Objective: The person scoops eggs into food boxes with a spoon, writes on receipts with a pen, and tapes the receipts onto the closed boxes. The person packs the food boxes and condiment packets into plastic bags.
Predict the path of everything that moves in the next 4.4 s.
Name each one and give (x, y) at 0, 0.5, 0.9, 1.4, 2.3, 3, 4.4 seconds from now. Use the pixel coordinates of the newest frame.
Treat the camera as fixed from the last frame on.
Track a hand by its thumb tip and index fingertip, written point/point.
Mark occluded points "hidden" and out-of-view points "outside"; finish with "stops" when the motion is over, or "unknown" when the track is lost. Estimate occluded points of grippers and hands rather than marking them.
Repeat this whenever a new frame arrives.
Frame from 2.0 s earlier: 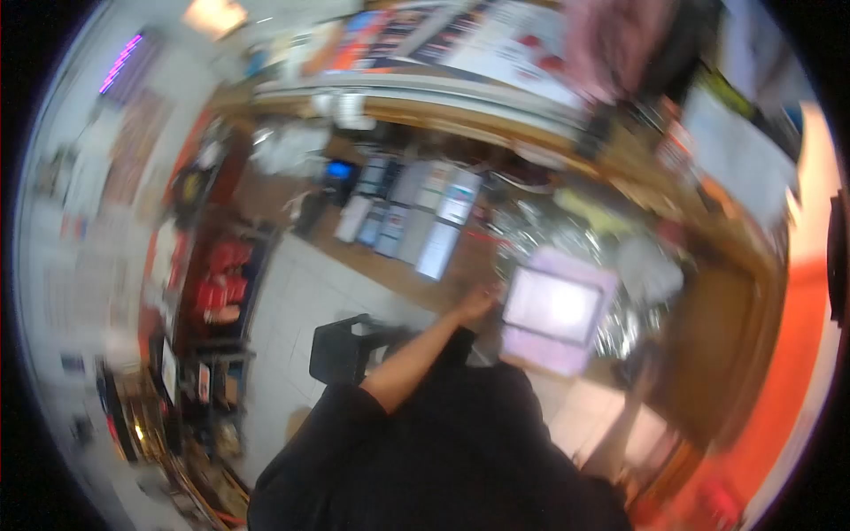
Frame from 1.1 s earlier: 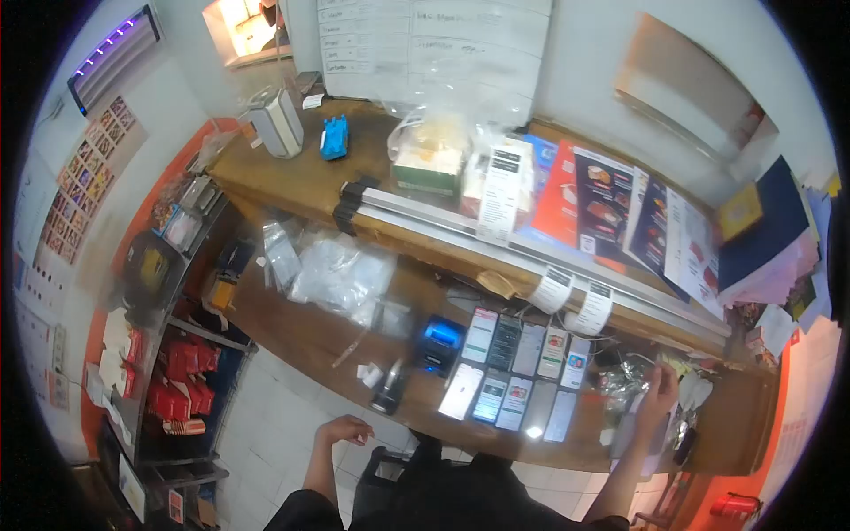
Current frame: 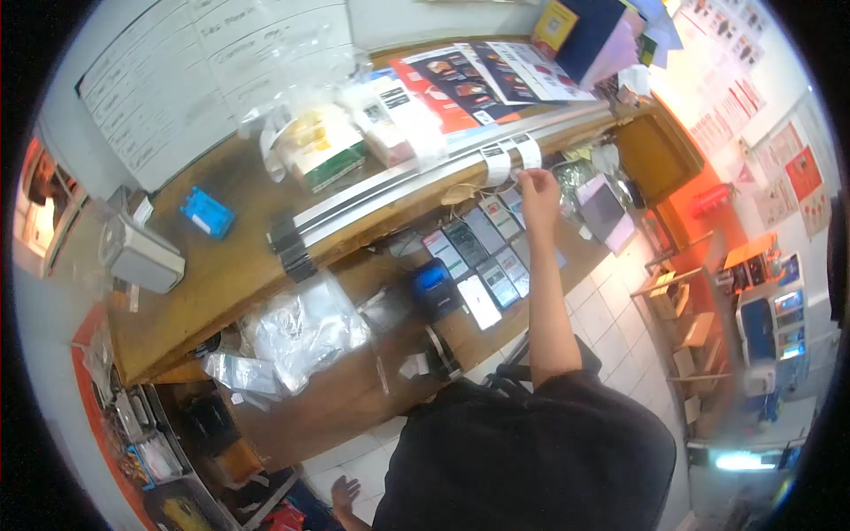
white printed receipt: (495, 165) (495, 165) (528, 191) (86, 252) (40, 290) hidden outside
left hand: (343, 479)/(344, 475) (369, 450)/(367, 447) (369, 459)/(368, 457) (376, 486)/(378, 482) (261, 498)/(268, 496) outside outside
right hand: (516, 171)/(519, 172) (526, 169)/(527, 168) (532, 170)/(531, 158) (87, 253)/(55, 204) (35, 273)/(39, 239) (55, 260)/(53, 248) outside

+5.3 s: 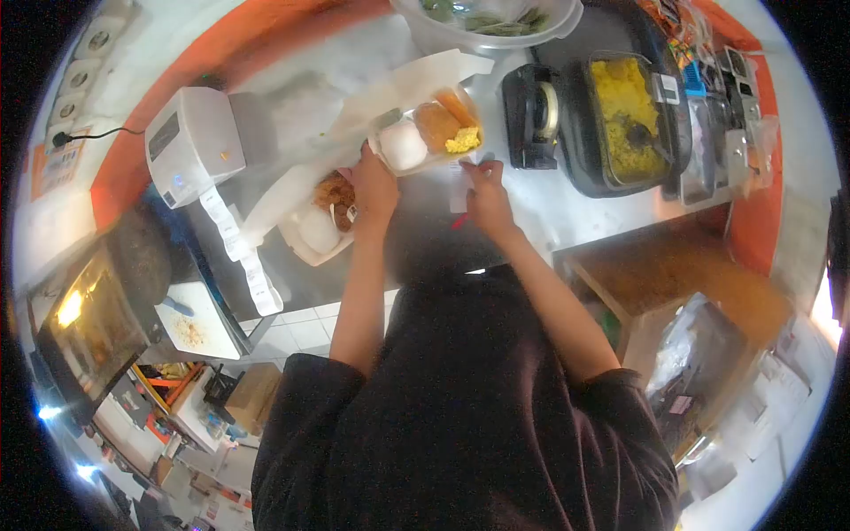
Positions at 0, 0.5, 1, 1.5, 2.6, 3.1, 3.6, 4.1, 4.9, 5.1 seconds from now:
long white printed receipt: (357, 228) (357, 228) (357, 228) (357, 228) (357, 228) (357, 228) (357, 228) (373, 237) (372, 257) (422, 232)
left hand: (380, 158)/(367, 138) (440, 199)/(416, 172) (655, 319)/(646, 315) (698, 319)/(697, 309) (569, 352)/(549, 340) (589, 355)/(572, 343) (557, 349)/(543, 335) (387, 276)/(388, 263) (358, 279)/(356, 262) (359, 257)/(349, 239)
right hand: (476, 190)/(467, 163) (578, 267)/(573, 255) (735, 436)/(736, 432) (720, 437)/(715, 445) unknown

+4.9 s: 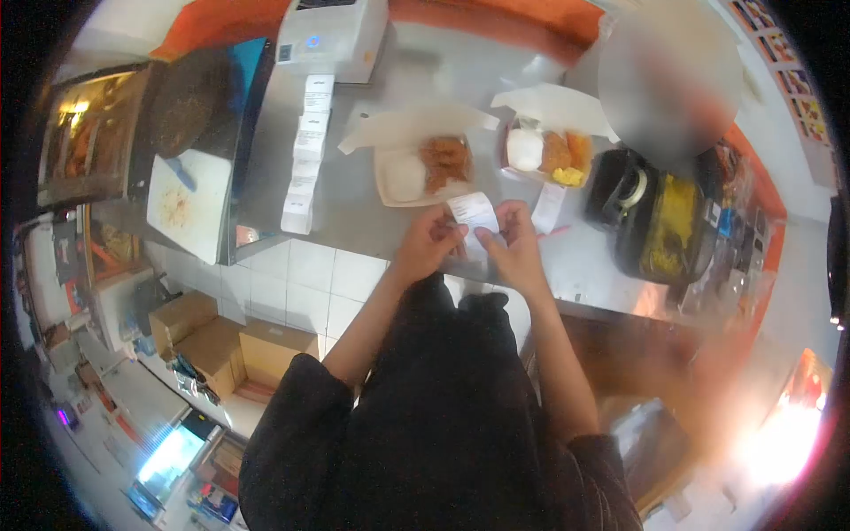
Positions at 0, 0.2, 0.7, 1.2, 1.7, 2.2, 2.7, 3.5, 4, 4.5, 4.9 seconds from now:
paper food box with rice and fried chicken pieces: (424, 170) (423, 171) (437, 158) stops
long white printed receipt: (474, 220) (498, 231) (463, 226) (471, 215) stops
black mesh food cover: (671, 223) (671, 223) (671, 223) (671, 223) (671, 223) (671, 223) (671, 223) (671, 223) (671, 223) (736, 228) (758, 162)
small green condiment packet: hidden hidden hidden hidden hidden hidden (661, 94) (434, 164) stops
left hand: (463, 230)/(465, 215) (455, 216)/(459, 195) (446, 193)/(458, 184) (457, 235)/(457, 223) (460, 239)/(462, 224) (435, 227)/(438, 212) (393, 224)/(393, 207) (523, 240)/(528, 220) (622, 260)/(621, 257) (736, 229)/(739, 232) (772, 138)/(773, 144)
right hand: (481, 233)/(496, 215) (502, 245)/(501, 226) (472, 223)/(475, 193) (651, 114)/(656, 109) (645, 94)/(645, 87) (660, 77)/(673, 80) (673, 95)/(677, 95) (631, 283)/(623, 280) (659, 284)/(656, 278) (703, 283)/(700, 282) (688, 256)/(688, 255)

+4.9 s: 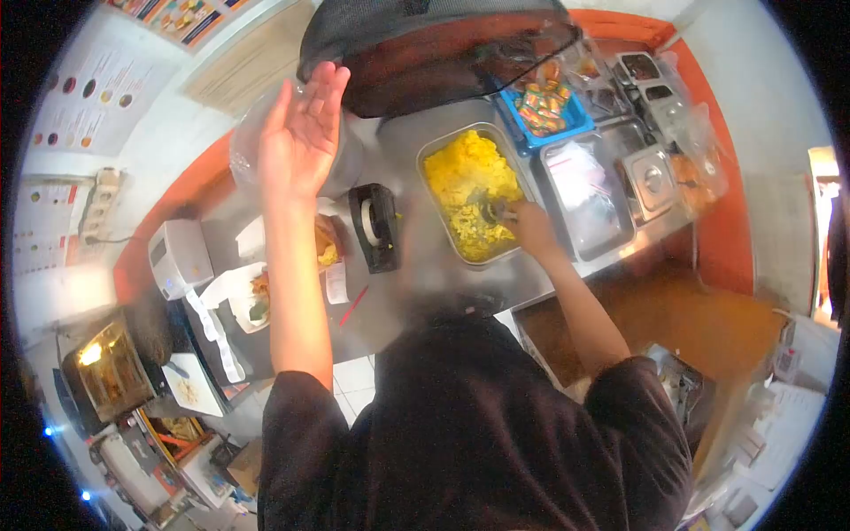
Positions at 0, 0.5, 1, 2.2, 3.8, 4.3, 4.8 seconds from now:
black mesh food cover: (432, 56) (401, 69) (401, 69) (401, 69) (460, 92) (466, 192) (463, 200)
metal serving spoon: (490, 210) (438, 176) (443, 199) (277, 280) (480, 220) stops
metal tray of scrambled eggs: (473, 192) (482, 196) (490, 204) (466, 185) stops
left hand: (288, 88)/(316, 73) (469, 262)/(447, 228) (472, 249)/(455, 225) (326, 362)/(323, 345) (362, 147)/(387, 96) (438, 333)/(448, 319) (325, 303)/(317, 288)
right hand: (506, 217)/(509, 214) (452, 207)/(451, 201) (454, 217)/(455, 216) (277, 297)/(279, 296) (515, 255)/(507, 248) (554, 278)/(551, 265) (356, 319)/(351, 311)

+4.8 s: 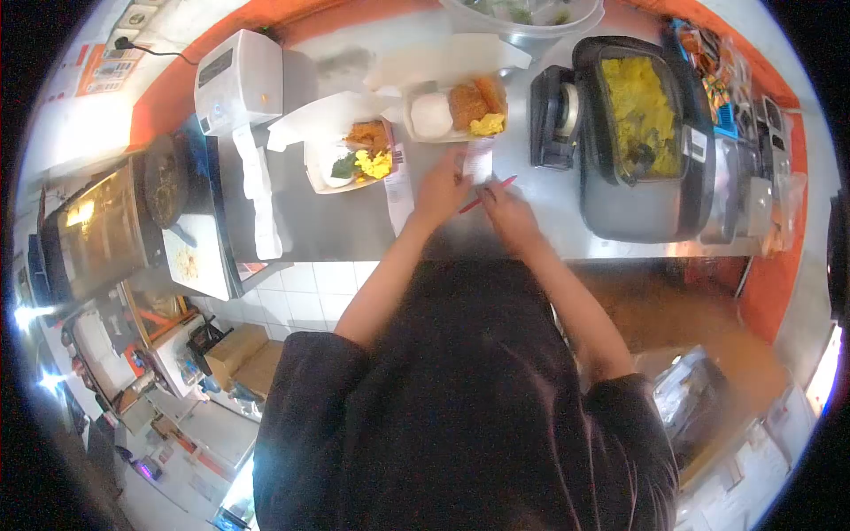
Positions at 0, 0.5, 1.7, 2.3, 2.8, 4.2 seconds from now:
red pen: (487, 194) (506, 181) (504, 187) (513, 181) stops
left hand: (469, 179)/(462, 157) (472, 183)/(471, 158) (462, 186)/(455, 158) (402, 80)/(389, 47) (411, 103)/(419, 83) (428, 156)/(410, 100)
right hand: (496, 212)/(491, 200) (502, 182)/(508, 178) (495, 190)/(494, 180) (497, 72)/(500, 40) (500, 100)/(490, 73) (480, 129)/(498, 95)

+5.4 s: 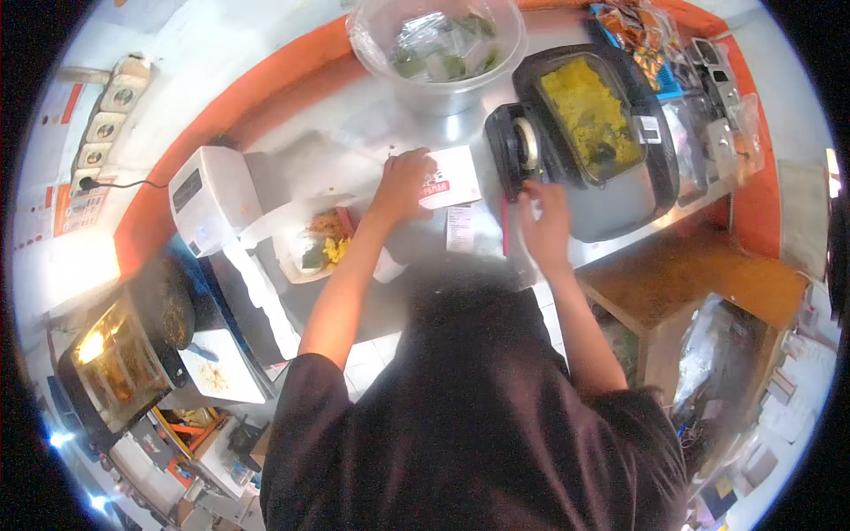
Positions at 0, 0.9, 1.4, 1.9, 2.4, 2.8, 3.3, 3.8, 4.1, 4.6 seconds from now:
paper food box with rice, cutlet, sausage and egg: (445, 178) (446, 180) (437, 183) (428, 193) stops
paper food box with rice and fried chicken pieces: (315, 244) (315, 244) (315, 244) (315, 244) (331, 236) (347, 231) (344, 242) (349, 228) (358, 224) (341, 251)
long white printed receipt: (388, 267) (388, 267) (388, 267) (388, 267) (358, 244) (365, 288) (371, 297) stops
left hand: (428, 210)/(432, 171) (443, 210)/(436, 181) (443, 213)/(431, 183) (309, 244)/(289, 231) (276, 282)/(267, 275) (296, 274)/(299, 270) (277, 267)/(267, 246) (305, 298)/(275, 271) (308, 285)/(281, 262) (310, 297)/(297, 279)
right hand: (522, 198)/(526, 183) (468, 219)/(468, 223) (450, 216)/(458, 217) (404, 257)/(415, 248) (368, 272)/(361, 252) (363, 293)/(357, 257) (304, 244)/(288, 190) (326, 274)/(321, 236) (333, 273)/(334, 233) (351, 290)/(341, 257)

